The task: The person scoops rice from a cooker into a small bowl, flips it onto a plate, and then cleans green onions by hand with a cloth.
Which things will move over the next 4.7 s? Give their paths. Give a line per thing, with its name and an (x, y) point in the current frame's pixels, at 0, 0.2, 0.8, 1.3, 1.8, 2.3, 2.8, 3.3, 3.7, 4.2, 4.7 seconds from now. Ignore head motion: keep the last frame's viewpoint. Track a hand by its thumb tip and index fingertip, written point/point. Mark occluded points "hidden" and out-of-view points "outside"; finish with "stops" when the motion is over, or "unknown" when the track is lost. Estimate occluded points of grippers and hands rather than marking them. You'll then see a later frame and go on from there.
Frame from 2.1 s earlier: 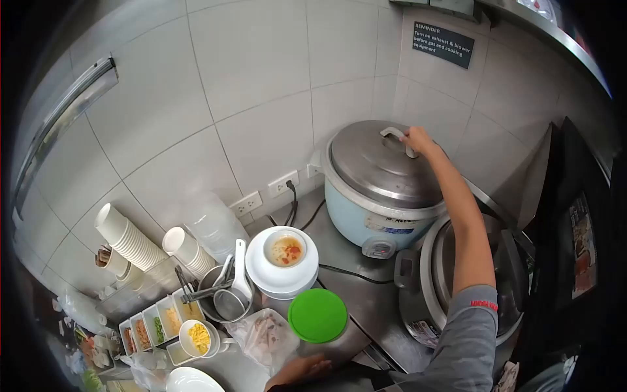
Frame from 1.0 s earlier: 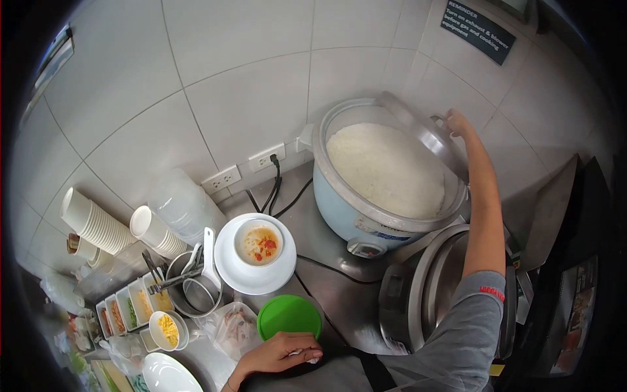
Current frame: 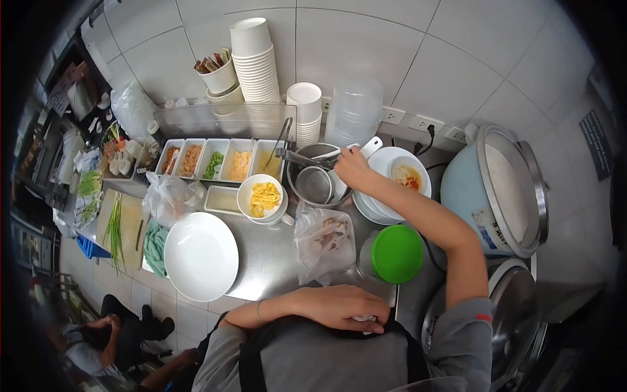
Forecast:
white slotted spatula: (353, 163) (350, 168) (352, 165) (509, 94) (523, 150) (513, 147) (519, 151) (510, 160) (519, 147) (516, 160) (534, 200)
crumpled white tissue: (364, 320) (330, 321) (333, 304) (364, 305) (381, 291) (387, 283) (362, 269) (380, 279) (386, 281) (388, 281) (393, 288)
left hand: (377, 333)/(378, 326) (341, 332)/(345, 326) (341, 320)/(342, 314) (377, 318)/(378, 314) (393, 302)/(394, 300) (398, 293)/(399, 288) (375, 276)/(372, 273) (390, 289)/(393, 283) (395, 291)/(400, 285) (397, 288)/(404, 284) (405, 298)/(410, 294)
right hand: (342, 171)/(343, 170) (339, 170)/(340, 164) (358, 157)/(358, 157) (527, 100)/(520, 88) (521, 147)/(523, 148) (509, 145)/(512, 147) (519, 148)/(520, 151) (510, 160)/(510, 161) (516, 150)/(519, 149) (514, 163)/(515, 164) (530, 202)/(530, 204)

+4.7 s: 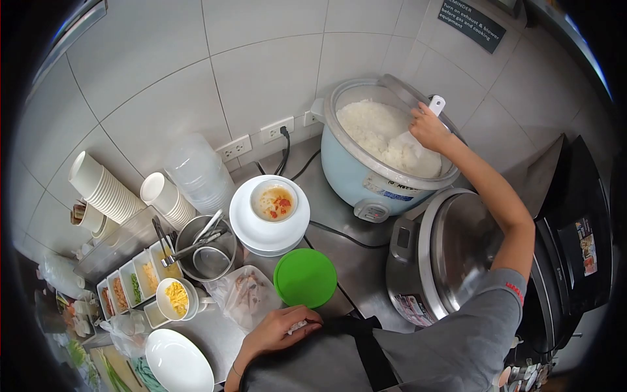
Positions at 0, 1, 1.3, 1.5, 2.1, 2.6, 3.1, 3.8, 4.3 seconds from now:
white slotted spatula: (422, 125) (382, 99) (394, 118) (402, 120) (383, 92) (369, 98) (389, 123) (404, 115) (425, 121)
crumpled white tissue: (297, 326) (299, 326) (302, 328) (302, 330) (300, 319) (303, 326) (272, 343) hidden hidden
left hand: (316, 328)/(319, 322) (317, 326)/(319, 319) (320, 330)/(323, 323) (321, 330)/(327, 325) (319, 320)/(324, 313) (325, 331)/(327, 325) (282, 342)/(295, 326) (228, 323)/(222, 315) (232, 323)/(220, 313)
right hand: (417, 131)/(419, 132) (387, 115)/(388, 112) (399, 136)/(402, 133) (406, 141)/(409, 139) (377, 101)/(382, 101) (362, 109)/(364, 109) (380, 109)/(379, 107) (394, 129)/(390, 121) (413, 130)/(416, 130)

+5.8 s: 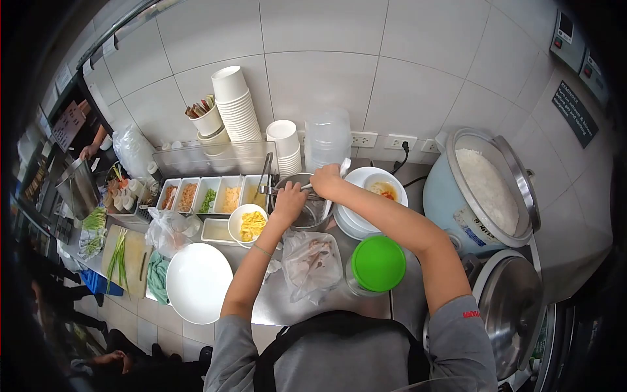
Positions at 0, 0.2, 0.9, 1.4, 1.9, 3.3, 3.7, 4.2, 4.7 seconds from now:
white solid rice paddle: (308, 186) (309, 189) (310, 162) (317, 178) (306, 151) hidden (480, 187) (508, 195) (514, 207)
small metal bowl: (303, 215) (305, 214) (310, 208) (306, 207) (295, 206) (310, 184) (311, 186) (310, 181) (300, 189)
left hand: (300, 200)/(302, 198) (304, 209)/(306, 206) (302, 202)/(310, 193) (298, 202)/(305, 192) (301, 201)/(303, 190) (301, 198)/(300, 176) (300, 197)/(302, 177) (291, 191)/(299, 169) (284, 200)/(293, 178)
right hand: (320, 188)/(321, 185) (313, 182)/(312, 179) (321, 151)/(320, 149) (336, 164)/(336, 163) (339, 156)/(342, 153) (487, 154)/(488, 155) (490, 183)/(491, 184) (524, 203)/(524, 202) (531, 219)/(530, 215)

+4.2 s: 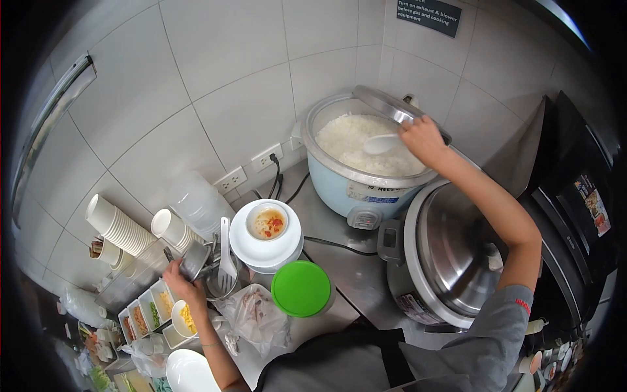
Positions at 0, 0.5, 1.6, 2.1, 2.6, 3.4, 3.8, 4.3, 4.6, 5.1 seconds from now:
white solid rice paddle: (385, 143) (400, 148) (363, 159) (378, 134) (367, 99) (379, 164) (383, 146) (361, 125) (393, 144) (394, 166)
small metal bowl: (195, 261) (194, 271) (299, 165) (320, 145) (341, 133) (316, 150) (332, 144) (352, 134) (338, 139) (333, 142)
left hand: (188, 278)/(177, 260) (189, 288)/(180, 269) (282, 175)/(298, 161) (299, 141)/(310, 131) (312, 119)/(337, 118) (285, 136)/(312, 135) (310, 125)/(323, 127) (331, 111)/(338, 118) (313, 121)/(332, 123) (312, 122)/(330, 125)
right hand: (409, 137)/(408, 136) (428, 145)/(425, 142) (383, 158)/(382, 155) (399, 132)/(402, 138) (394, 111)/(396, 110) (390, 162)/(392, 162) (398, 142)/(401, 147) (395, 144)/(385, 131) (409, 140)/(406, 136) (406, 167)/(410, 167)

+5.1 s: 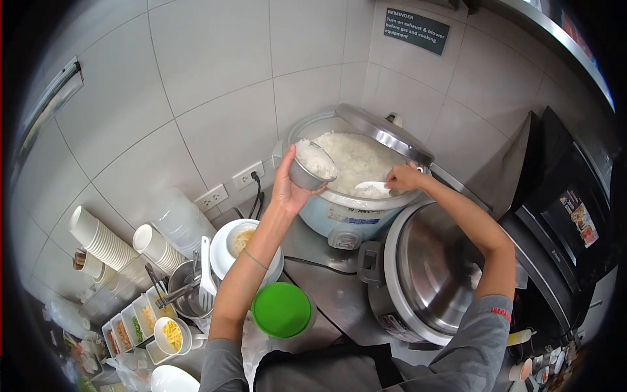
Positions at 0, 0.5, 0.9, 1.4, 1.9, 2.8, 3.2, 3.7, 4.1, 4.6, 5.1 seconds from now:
round steel rice cooker lid: (387, 132) (387, 132) (387, 132) (387, 132) (387, 132) (387, 132) (387, 132) (384, 131) (378, 133) (366, 141) (353, 153)
white solid rice paddle: (375, 187) (361, 143) (336, 141) (357, 142) (336, 143) (326, 150) (319, 152) (378, 94) (385, 100) (365, 102) (343, 116)
small metal bowl: (312, 166) (335, 158) (326, 154) (324, 153) (326, 154) (313, 163) (305, 163) (202, 243) (122, 325) (147, 349) (169, 386)
left hand: (292, 145)/(310, 147) (329, 138)/(313, 146) (308, 135)/(315, 135) (309, 135)/(299, 137) (307, 131)/(326, 135) (283, 144)/(314, 149) (278, 150)/(303, 144) (151, 246)/(195, 219) (94, 340)/(110, 305) (115, 368)/(131, 331) outside/(151, 369)
right hand: (387, 188)/(391, 187) (381, 161)/(377, 160) (376, 167)/(362, 148) (374, 159)/(372, 153) (363, 169)/(357, 155) (363, 172)/(348, 157) (352, 180)/(341, 161) (392, 112)/(395, 107) (391, 117)/(398, 113) (376, 118)/(381, 108) (358, 129)/(360, 116)

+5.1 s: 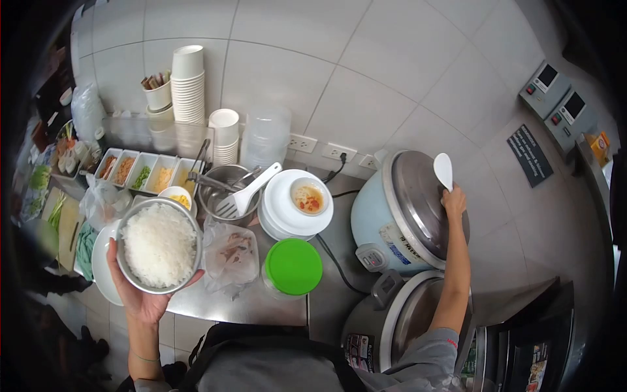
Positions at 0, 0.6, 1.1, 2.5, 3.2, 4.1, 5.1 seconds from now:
round steel rice cooker lid: (429, 204) (430, 198) (408, 210) stops
white solid rice paddle: (445, 173) (439, 162) (154, 169) (182, 284) (178, 288) (172, 292) (171, 294)
small metal bowl: (159, 246) (182, 299) (180, 285) (183, 285) (181, 289) (175, 293) (175, 293)
left hand: (109, 238)/(154, 216) (162, 292)/(181, 285) (163, 284)/(172, 273) (172, 293)/(169, 282) (167, 294)/(166, 288) (165, 307)/(163, 305) (160, 301)/(163, 301)
right hand: (447, 191)/(454, 184) (442, 180)/(451, 174) (174, 205)/(170, 174) (193, 296)/(190, 282) (189, 301)/(188, 289) (184, 304)/(179, 292) (187, 311)/(180, 297)

